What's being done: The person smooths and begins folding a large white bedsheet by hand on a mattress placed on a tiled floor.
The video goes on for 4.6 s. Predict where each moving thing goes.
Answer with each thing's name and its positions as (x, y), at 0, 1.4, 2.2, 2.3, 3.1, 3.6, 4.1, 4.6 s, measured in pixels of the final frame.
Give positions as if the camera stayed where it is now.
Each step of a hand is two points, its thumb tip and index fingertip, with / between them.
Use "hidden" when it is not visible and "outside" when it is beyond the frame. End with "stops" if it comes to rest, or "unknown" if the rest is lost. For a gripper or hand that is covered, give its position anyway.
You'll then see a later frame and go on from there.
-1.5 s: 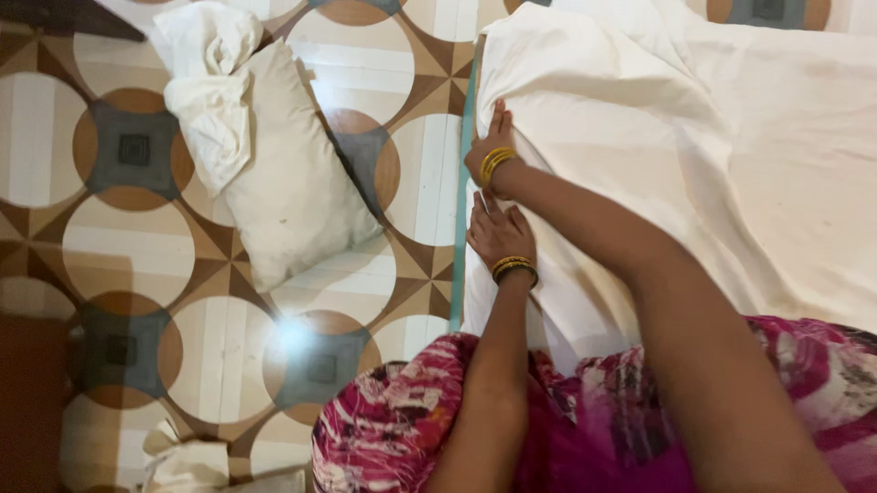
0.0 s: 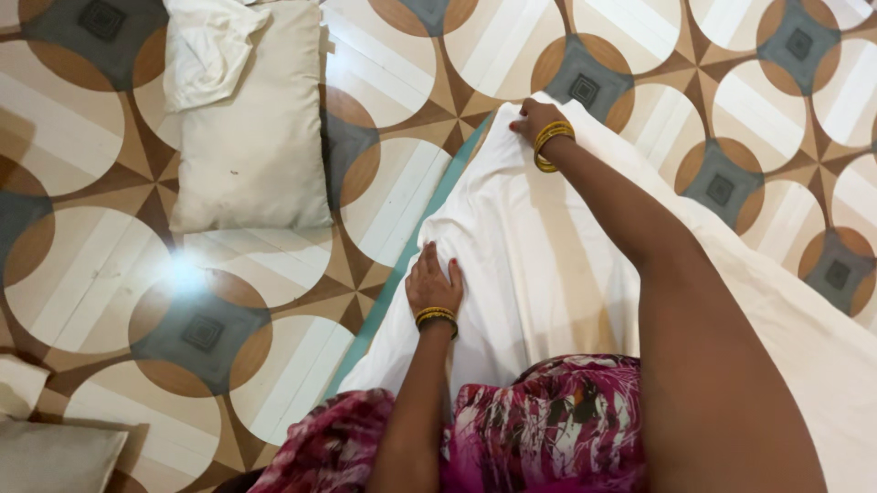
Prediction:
large white bedsheet: (569, 274) (542, 284) (549, 275) (549, 274) (552, 277) (550, 276) (553, 275) (556, 273)
left hand: (453, 261)/(430, 241) (453, 257)/(429, 242) (428, 250)/(421, 259) (426, 249)/(420, 260) (419, 256)/(413, 260) (422, 254)/(420, 261) (425, 256)/(421, 265) (429, 258)/(423, 264)
right hand: (512, 124)/(523, 114) (441, 232)/(451, 223) (506, 161)/(508, 148) (506, 162)/(511, 153) (533, 134)/(543, 125) (544, 131)/(548, 123) (469, 181)/(481, 172) (459, 181)/(481, 173)

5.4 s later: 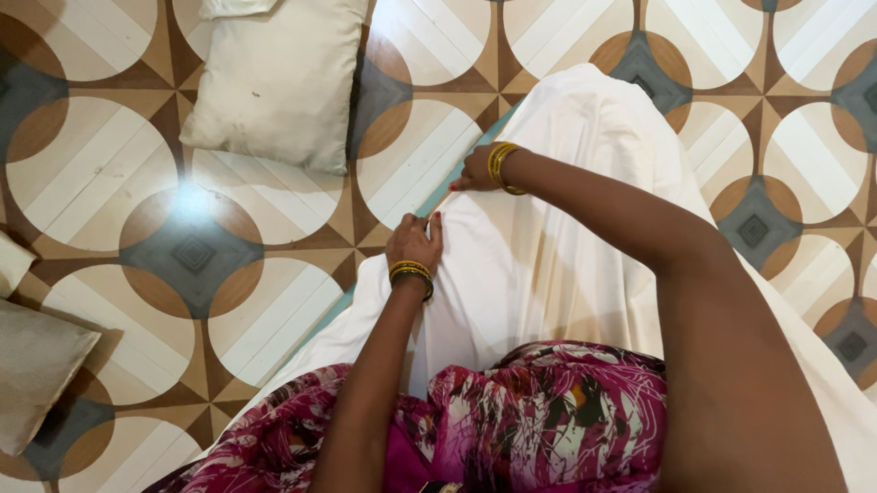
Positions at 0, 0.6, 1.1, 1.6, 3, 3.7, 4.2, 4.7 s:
right hand: (450, 190)/(471, 187) (454, 187)/(468, 185) (445, 191)/(469, 186) (454, 181)/(479, 179) (479, 142)/(497, 144) (506, 106)/(523, 112) (520, 88)/(531, 111) (504, 116)/(518, 115)

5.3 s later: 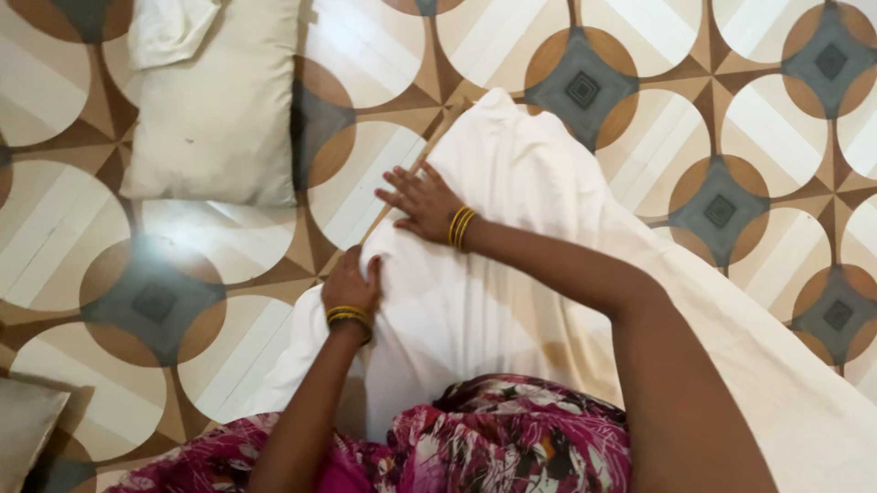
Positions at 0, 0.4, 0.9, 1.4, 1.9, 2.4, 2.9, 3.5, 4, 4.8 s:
large white bedsheet: (528, 301) (578, 241) (615, 250) (617, 293) (610, 367) (541, 420) (503, 452) (423, 440) (395, 447) (373, 476)
left hand: (376, 258)/(358, 249) (373, 262)/(359, 253) (369, 265)/(355, 256) (380, 255)/(360, 245) (379, 255)/(363, 246) (376, 252)/(362, 244) (359, 305)/(372, 252) (366, 249)/(366, 216) (367, 245)/(369, 215) (349, 276)/(349, 252)
right hand: (394, 225)/(378, 189) (409, 233)/(400, 193) (412, 234)/(402, 198) (413, 228)/(406, 194) (420, 215)/(434, 177) (457, 322)/(495, 335) (457, 317)/(496, 332) (324, 466)/outside outside outside

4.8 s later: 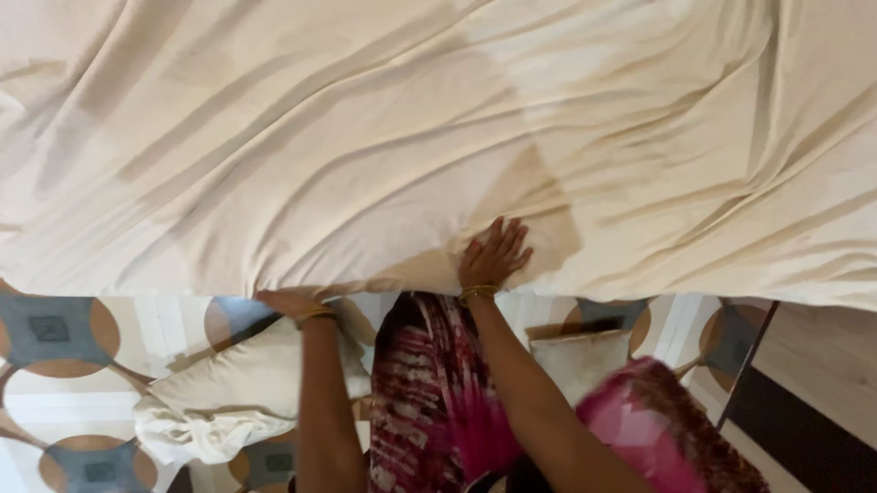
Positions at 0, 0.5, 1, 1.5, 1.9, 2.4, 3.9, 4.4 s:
large white bedsheet: (438, 148) (464, 163) (472, 159) (492, 161) (498, 162) (495, 178) (514, 176) (517, 174)
left hand: (266, 282)/(260, 284) (335, 287)/(317, 288) (468, 244)/(429, 209) (475, 237)/(426, 207) (474, 238)/(426, 206) (463, 239)/(422, 208) (465, 262)/(407, 242) (462, 263)/(403, 242)
right hand: (479, 238)/(503, 215) (504, 224)/(525, 193) (541, 189)/(546, 186) (550, 180)/(556, 173) (542, 193)/(543, 187) (483, 277)/(470, 273) (616, 196)/(618, 195) (623, 221)/(626, 221)

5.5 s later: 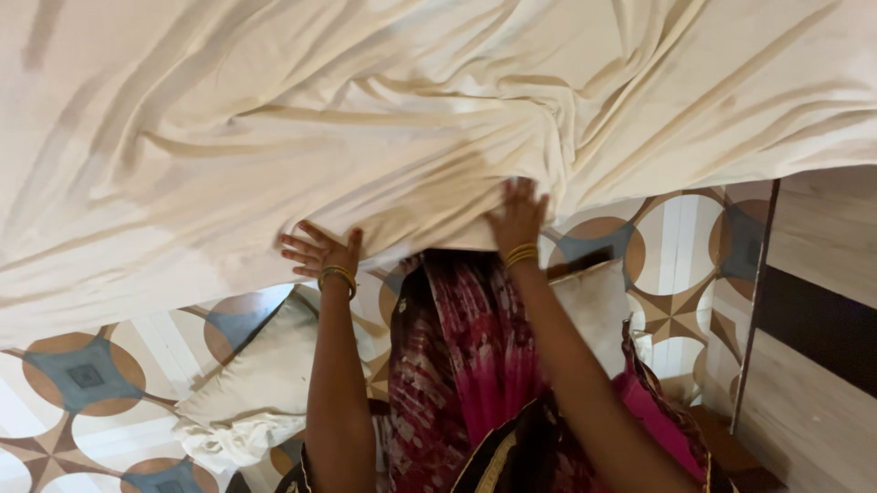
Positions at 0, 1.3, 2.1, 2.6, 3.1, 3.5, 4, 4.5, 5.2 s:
large white bedsheet: (397, 130) (400, 119) (461, 110) (496, 103) (511, 97) (523, 85) (514, 73) (490, 65) (443, 58)
left hand: (360, 229)/(296, 224) (359, 226)/(296, 220) (480, 222)/(476, 196) (541, 208)/(517, 165) (550, 209)/(504, 158) (558, 210)/(505, 156) (563, 210)/(507, 157) stops
right hand: (484, 213)/(510, 180) (477, 217)/(517, 171) (490, 222)/(516, 175) (581, 175)/(604, 141) (650, 114)/(671, 84) (594, 167)/(628, 137) (639, 148)/(675, 120) (495, 155)/(478, 124) (480, 135)/(472, 69)

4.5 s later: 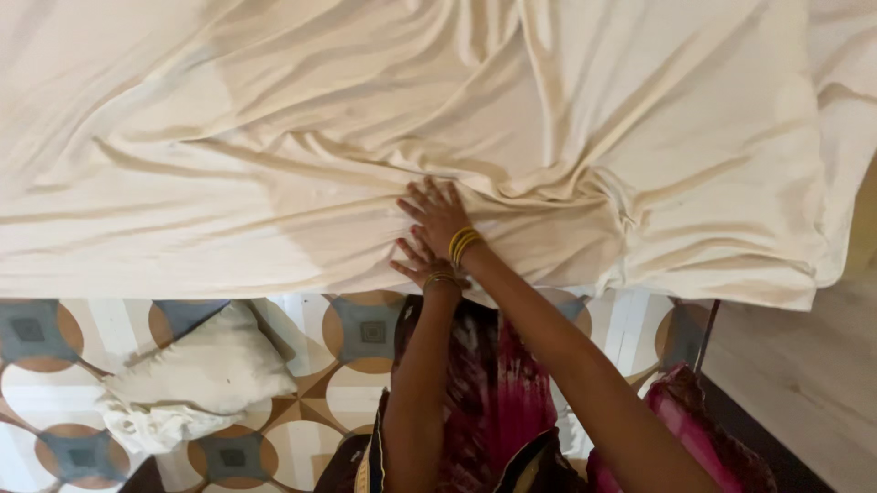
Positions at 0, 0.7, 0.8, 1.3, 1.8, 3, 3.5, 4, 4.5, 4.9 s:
large white bedsheet: (425, 144) (386, 127) (383, 123) (355, 132) (347, 136) (310, 129) (293, 113) (255, 101) (228, 62) (223, 73)
left hand: (470, 285)/(430, 231) (471, 286)/(438, 229) (470, 286)/(437, 228) (328, 243)/(271, 252) (319, 245)/(249, 259) (316, 242)/(251, 254) (324, 242)/(261, 253) (319, 244)/(260, 252) (313, 246)/(261, 255) (310, 245)/(258, 255)
right hand: (414, 224)/(403, 194) (405, 203)/(409, 143) (405, 202)/(409, 143) (409, 201)/(415, 143) (415, 200)/(420, 139) (399, 199)/(407, 137) (284, 222)/(264, 201) (226, 199)/(196, 175) stops

